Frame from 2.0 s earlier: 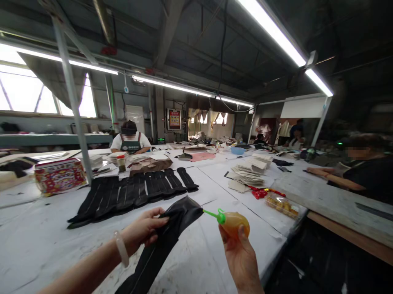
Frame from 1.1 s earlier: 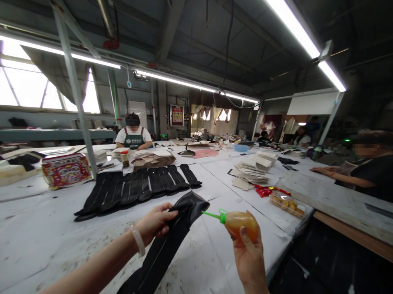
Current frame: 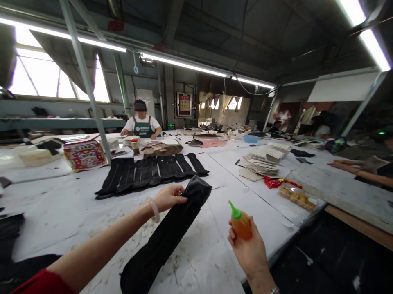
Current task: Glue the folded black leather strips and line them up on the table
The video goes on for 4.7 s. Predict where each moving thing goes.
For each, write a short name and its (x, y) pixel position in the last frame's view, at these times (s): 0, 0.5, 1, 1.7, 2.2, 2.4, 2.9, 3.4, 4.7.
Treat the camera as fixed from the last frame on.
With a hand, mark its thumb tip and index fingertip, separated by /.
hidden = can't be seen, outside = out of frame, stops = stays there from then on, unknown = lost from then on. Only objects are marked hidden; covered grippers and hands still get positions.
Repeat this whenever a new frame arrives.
orange glue bottle with green nozzle: (241, 225) (234, 233) (235, 229) stops
black leather strip with white mark: (166, 238) (158, 232) (163, 261) (160, 253) (161, 249) (162, 248) (164, 239) (163, 244) (164, 259)
left hand: (188, 201)/(184, 198) (159, 176)/(152, 176) (142, 216)/(141, 216) (172, 264)/(180, 267) (170, 257)/(183, 263) (172, 256)/(182, 263) (182, 259)/(185, 251) (180, 266)/(177, 258) outside/(182, 254)
right hand: (250, 214)/(238, 215) (234, 231)/(231, 224) (232, 237)/(236, 233) (187, 293)/(189, 253) (181, 283)/(181, 289) (186, 268)/(185, 277) (198, 270)/(207, 263) (193, 272)/(179, 265) (172, 279)/(176, 272)

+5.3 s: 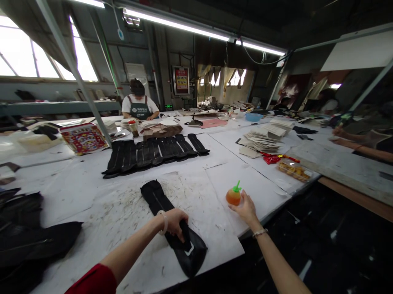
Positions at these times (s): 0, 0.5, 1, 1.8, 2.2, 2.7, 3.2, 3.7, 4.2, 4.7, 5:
orange glue bottle with green nozzle: (233, 197) (242, 190) (214, 193) (192, 195) (191, 193) (195, 194) (202, 195) (210, 197) (227, 189) (232, 189) (235, 190)
black leather strip with white mark: (172, 225) (169, 229) (164, 232) (163, 233) (163, 234) (162, 233) (162, 230) (162, 226) (173, 209) (174, 205) (174, 201)
left hand: (185, 241)/(186, 231) (177, 238)/(178, 230) (166, 237)/(171, 230) (163, 237)/(170, 229) (164, 237)/(172, 231) (163, 233)/(170, 227) (162, 226)/(167, 222) (162, 220)/(167, 215) (174, 203)/(174, 199) (176, 200)/(179, 197) (177, 196)/(178, 192)
right hand: (231, 204)/(241, 193) (247, 187)/(240, 185) (221, 187)/(215, 182) (192, 201)/(191, 180) (191, 197)/(188, 180) (197, 195)/(192, 181) (206, 195)/(199, 184) (214, 194)/(206, 186) (231, 187)/(226, 180) (236, 187)/(231, 179) (239, 188)/(234, 180)

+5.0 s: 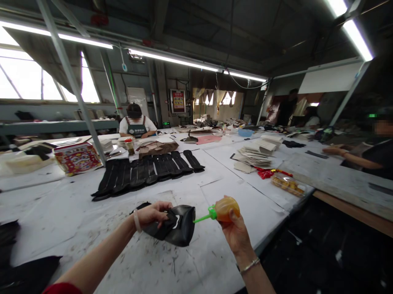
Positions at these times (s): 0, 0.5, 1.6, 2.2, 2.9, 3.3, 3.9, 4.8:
orange glue bottle with green nozzle: (227, 210) (228, 214) (237, 207) (236, 209) (230, 213) (232, 220) (244, 218) (242, 214)
black leather strip with white mark: (166, 225) (169, 219) (171, 222) (171, 226) (168, 229) (169, 230) (158, 243) (186, 214)
left hand: (168, 219)/(171, 215) (171, 212)/(173, 209) (181, 200)/(178, 199) (184, 199)/(178, 200) (187, 199)/(181, 201) (188, 197)/(182, 199) (171, 229)/(167, 218) (194, 212)/(187, 209)
right hand: (231, 208)/(227, 199) (233, 212)/(229, 201) (241, 204)/(238, 201) (238, 207)/(243, 202) (231, 212)/(239, 202) (238, 211)/(229, 212) (244, 215)/(243, 209) (192, 237)/(201, 227)

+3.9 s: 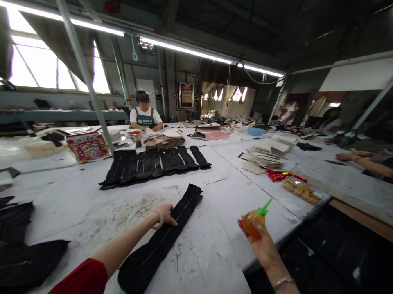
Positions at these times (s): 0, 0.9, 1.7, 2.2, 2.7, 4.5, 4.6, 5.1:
black leather strip with white mark: (163, 239) (195, 212) (216, 160) (215, 161) (210, 159) stops
black leather strip with zipper: (28, 260) (28, 260) (28, 260) (28, 260) (28, 260) (9, 229) (55, 240) (145, 260)
left hand: (175, 225)/(172, 213) (200, 211)/(192, 206) (167, 252)/(173, 225) unknown
right hand: (254, 220)/(253, 213) (197, 236)/(206, 227) (214, 159)/(217, 160) (214, 164)/(216, 163) (194, 161)/(197, 157) (191, 215)/(178, 216) (181, 225)/(172, 222) (160, 267)/(163, 268)

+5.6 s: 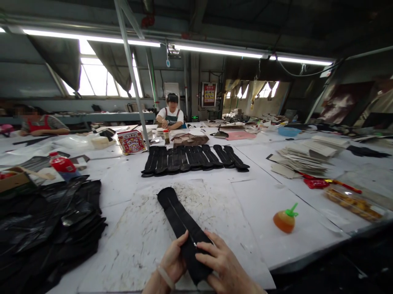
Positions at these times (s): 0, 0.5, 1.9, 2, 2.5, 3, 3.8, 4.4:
orange glue bottle with green nozzle: (284, 221) (284, 221) (284, 221) (284, 221) (284, 221) (284, 221) (284, 220) (274, 211)
black leather strip with zipper: (185, 231) (186, 227) (188, 221) (188, 220) (190, 225) (188, 233) (189, 229) (195, 238)
left hand: (191, 231)/(200, 235) (195, 230)/(202, 234) (205, 233)/(202, 229) (204, 234)/(202, 233) (200, 237)/(203, 233) (200, 256)/(201, 232) (198, 258)/(199, 243) (197, 238)/(200, 230)
right hand: (209, 276)/(192, 258) (205, 239)/(206, 247) (210, 249)/(199, 242) (207, 252)/(196, 249) (199, 242)/(202, 230) (197, 253)/(200, 247) (276, 220)/(285, 214) (285, 204)/(271, 198)

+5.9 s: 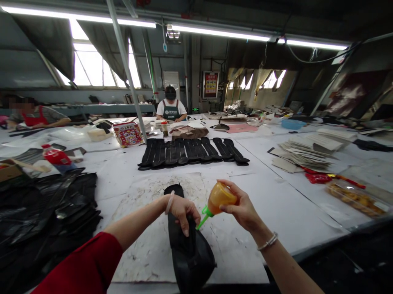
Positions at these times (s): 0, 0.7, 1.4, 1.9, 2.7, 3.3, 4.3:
orange glue bottle with green nozzle: (221, 198) (222, 197) (232, 201) (242, 207) (251, 210) (258, 212) (265, 215)
black leather strip with zipper: (185, 237) (186, 236) (186, 235) (188, 230) (193, 226) (194, 219) (195, 213)
left hand: (186, 239)/(192, 232) (185, 239)/(193, 232) (182, 232)/(189, 226) (183, 227)/(187, 221) (190, 224)/(190, 216) (193, 221)/(194, 213) (196, 213)/(198, 207)
right hand: (218, 207)/(218, 181) (221, 202)/(218, 181) (232, 204)/(225, 186) (241, 207)/(234, 196) (250, 206)/(244, 203) (258, 209)/(253, 204) (265, 214)/(261, 207)

